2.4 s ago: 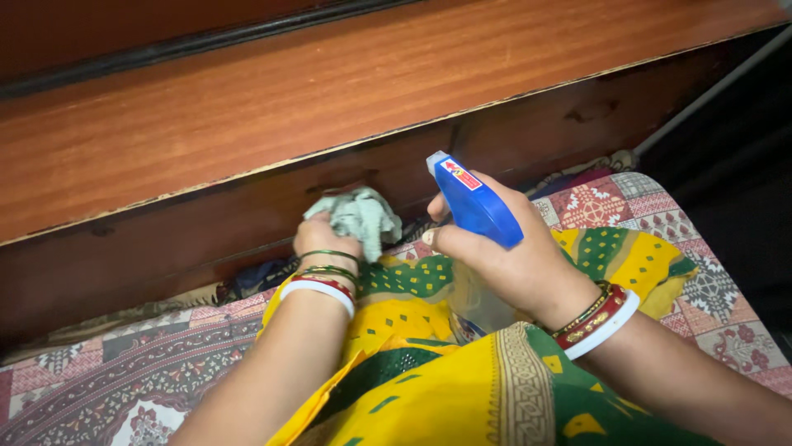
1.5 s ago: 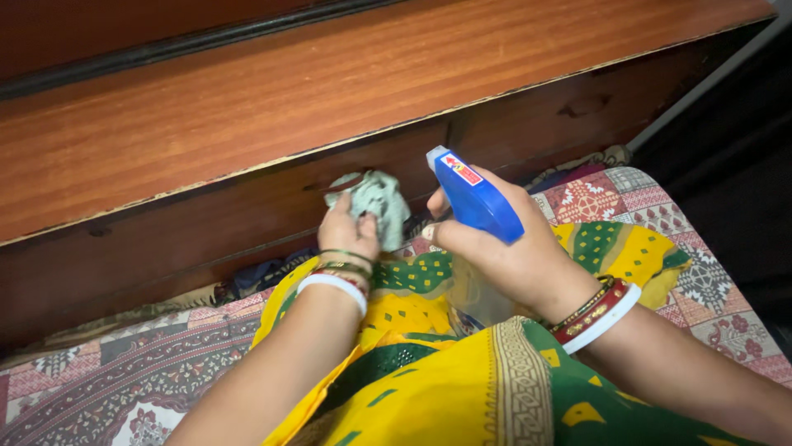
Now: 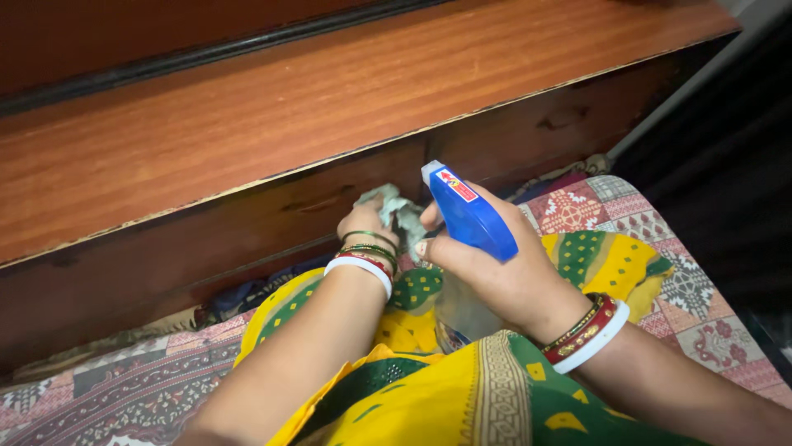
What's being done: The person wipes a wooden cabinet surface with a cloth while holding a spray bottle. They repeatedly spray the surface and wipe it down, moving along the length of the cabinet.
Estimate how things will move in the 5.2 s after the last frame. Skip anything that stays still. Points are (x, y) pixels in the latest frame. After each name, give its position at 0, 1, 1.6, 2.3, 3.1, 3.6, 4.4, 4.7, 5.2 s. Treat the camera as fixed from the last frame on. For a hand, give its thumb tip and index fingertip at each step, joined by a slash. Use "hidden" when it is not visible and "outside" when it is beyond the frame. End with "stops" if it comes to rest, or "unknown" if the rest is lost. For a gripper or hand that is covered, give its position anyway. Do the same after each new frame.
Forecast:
pale green cloth: (396, 214) (309, 250) (336, 236) (289, 207) (296, 235) (251, 245) (184, 319) (226, 323) (176, 277)
clear spray bottle with blue head: (473, 230) (454, 242) (444, 250) (426, 256) (371, 264) (278, 282) (173, 309) (174, 304) (191, 302)
left hand: (378, 193)/(378, 194) (313, 223)/(312, 222) (301, 221)/(305, 218) (293, 195)/(286, 196) (246, 228)/(240, 222) (209, 234)/(212, 223) (106, 327)/(137, 323) (208, 322)/(225, 325) (128, 257)/(124, 258)
right hand: (431, 248)/(427, 222) (413, 261)/(413, 236) (406, 270)/(405, 243) (390, 278)/(390, 251) (332, 291)/(335, 258) (263, 315)/(271, 283) (162, 345)/(185, 321) (165, 344)/(186, 320) (174, 344)/(185, 310)

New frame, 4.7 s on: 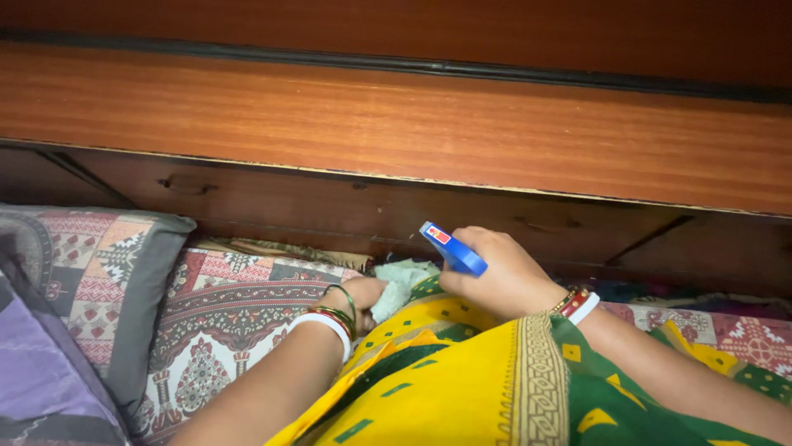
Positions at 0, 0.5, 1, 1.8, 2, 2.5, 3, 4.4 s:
pale green cloth: (398, 282) (406, 231) (413, 248) (465, 211) (474, 211) (427, 214) (400, 240) (412, 214)
clear spray bottle with blue head: (459, 255) (481, 261) (506, 270) (523, 264) (518, 264) (520, 265) (519, 266) (554, 288)
left hand: (388, 275)/(395, 283) (386, 200)/(380, 199) (389, 232)/(377, 229) (451, 213)/(434, 209) (457, 210)/(441, 206) (397, 204)/(372, 202) (369, 225)/(350, 222) (509, 184)/(507, 177)
right hand: (445, 281)/(456, 271) (459, 285)/(468, 264) (482, 290)/(491, 266) (495, 281)/(503, 254) (492, 283)/(500, 256) (490, 286)/(499, 258) (489, 287)/(499, 261) (515, 310)/(519, 276)

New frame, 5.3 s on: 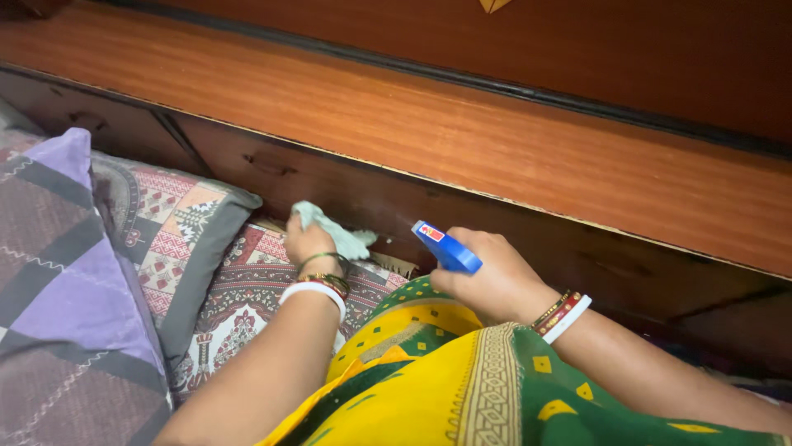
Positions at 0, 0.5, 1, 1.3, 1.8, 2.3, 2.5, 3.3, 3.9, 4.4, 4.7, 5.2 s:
pale green cloth: (339, 234) (360, 234) (349, 200) (339, 187) (318, 194) (366, 231) (303, 204) (347, 226) (306, 187) (328, 193) (328, 182) (316, 183)
clear spray bottle with blue head: (450, 254) (447, 254) (475, 260) (476, 261) (484, 262) (479, 256) (472, 261) (488, 271) (488, 283) (490, 279) (486, 282) (481, 280)
left hand: (311, 218)/(309, 209) (352, 222)/(345, 214) (303, 168)/(309, 170) (356, 187)/(342, 176) (311, 183)/(302, 174) (348, 208)/(344, 200) (302, 196)/(300, 189) (357, 220)/(355, 215) (321, 182)/(310, 176) (294, 159)/(293, 153) (331, 174)/(320, 168) (309, 167)/(297, 165)
right hand: (434, 279)/(447, 267) (427, 274)/(439, 255) (449, 277)/(461, 255) (452, 280)/(463, 257) (460, 282)/(473, 258) (454, 275)/(466, 251) (452, 278)/(465, 252) (465, 285)/(472, 257) (465, 298)/(473, 270) (466, 293)/(476, 265) (466, 295)/(471, 267) (459, 294)/(466, 266)

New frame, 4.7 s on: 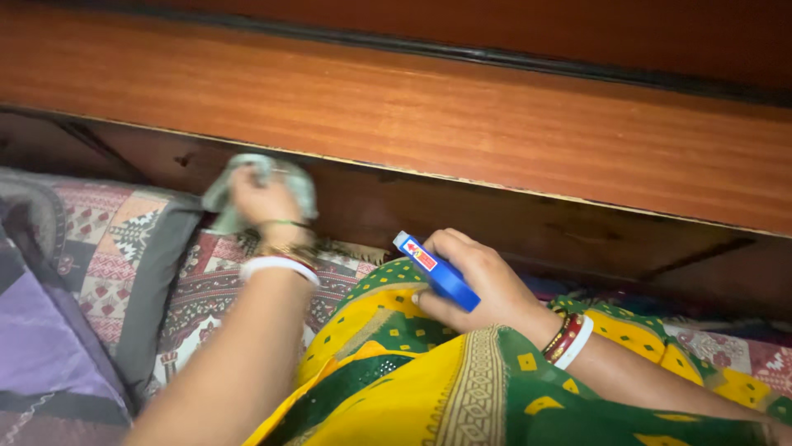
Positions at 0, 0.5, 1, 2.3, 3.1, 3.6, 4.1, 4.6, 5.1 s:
pale green cloth: (275, 181) (259, 185) (409, 210) (385, 236) (398, 210) (201, 167) (363, 187) (266, 155) (195, 154)
clear spray bottle with blue head: (443, 280) (438, 279) (461, 276) (480, 269) (502, 300) (571, 339) (575, 309) (580, 301) (489, 234)
left hand: (276, 171)/(263, 167) (248, 169)/(234, 167) (399, 193)/(381, 191) (406, 235)/(406, 228) (389, 191)/(379, 186) (238, 136)/(230, 127) (359, 162)/(349, 154) (259, 129)/(249, 129) (175, 112)/(167, 121)
right hand: (423, 297)/(426, 265) (416, 297)/(421, 265) (438, 288)/(440, 259) (449, 282)/(459, 253) (465, 309)/(476, 279) (513, 346)/(528, 310) (520, 320)/(528, 289) (529, 317)/(536, 281) (445, 251)/(450, 218)

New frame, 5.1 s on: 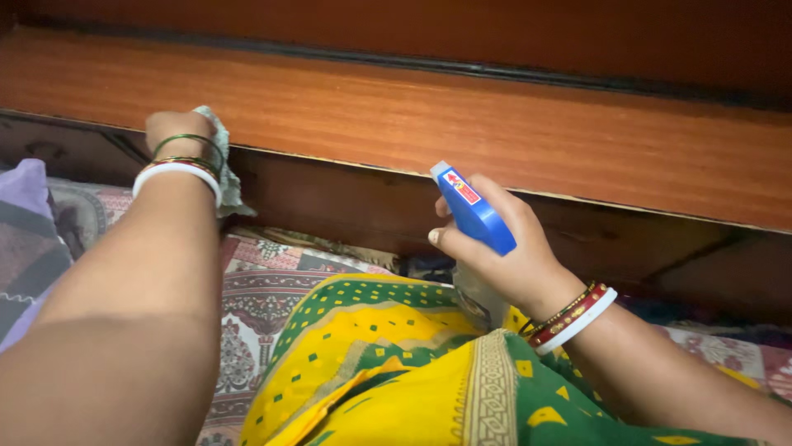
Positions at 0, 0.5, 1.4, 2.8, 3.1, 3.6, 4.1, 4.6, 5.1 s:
pale green cloth: (222, 159) (181, 165) (224, 151) (209, 147) (210, 143) (217, 142) (214, 143) (159, 152) (186, 181)
clear spray bottle with blue head: (476, 225) (349, 107) outside (259, 99) (256, 177) (215, 216) (196, 226) (212, 234) (206, 228)
left hand: (205, 120)/(198, 129) (180, 128)/(173, 130) (235, 97)/(227, 95) (229, 122)/(230, 108) (226, 114)/(230, 95) (224, 104)/(223, 93) (210, 102)/(213, 95) (185, 165)/(169, 144) (204, 187)/(186, 173)
right hand: (436, 239)/(442, 211) (313, 128)/(316, 112) outside (224, 115)/(237, 107) (224, 195)/(237, 184) (186, 230)/(201, 221) (177, 232)/(191, 227) (190, 237)/(211, 228) (184, 234)/(204, 225)

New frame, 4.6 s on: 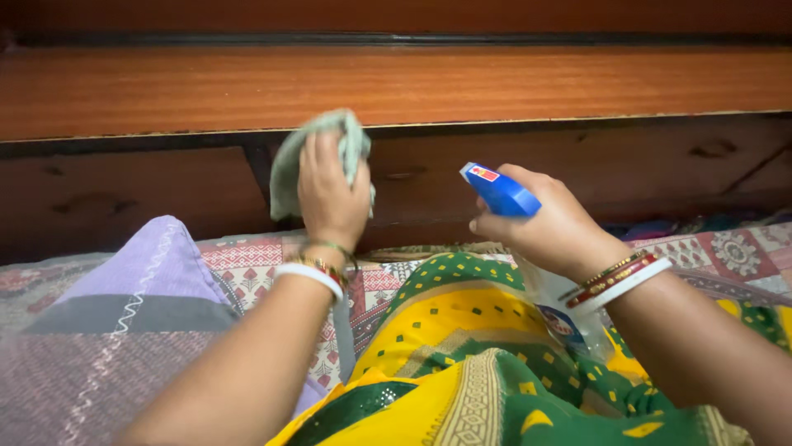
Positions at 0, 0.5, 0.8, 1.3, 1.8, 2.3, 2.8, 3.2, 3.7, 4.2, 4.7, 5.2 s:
pale green cloth: (324, 151) (315, 195) (320, 200) (323, 200) (418, 171) (379, 166) (313, 205) (322, 206) (435, 200) (355, 161) (387, 175) (327, 201)
clear spray bottle with blue head: (512, 211) (488, 210) (470, 214) (474, 207) (562, 197) (541, 204) (511, 222) (491, 229) (541, 233) (534, 246) (514, 246) (514, 245)
left hand: (359, 162)/(342, 137) (339, 197)/(315, 184) (342, 202)/(317, 189) (347, 198)/(323, 187) (471, 184)/(475, 147) (387, 181)/(384, 148) (328, 197)/(309, 184) (349, 198)/(333, 182) (415, 185)/(406, 177) (359, 172)/(347, 156) (406, 188)/(416, 179) (297, 183)/(284, 171)
right hand: (474, 226)/(488, 210) (456, 227)/(468, 212) (441, 233)/(453, 215) (451, 226)/(463, 211) (526, 205)/(540, 188) (506, 215)/(524, 199) (483, 236)/(501, 217) (470, 250)/(483, 232) (506, 252)/(527, 230) (504, 262)/(523, 240) (482, 265)/(504, 240) (483, 263)/(504, 240)

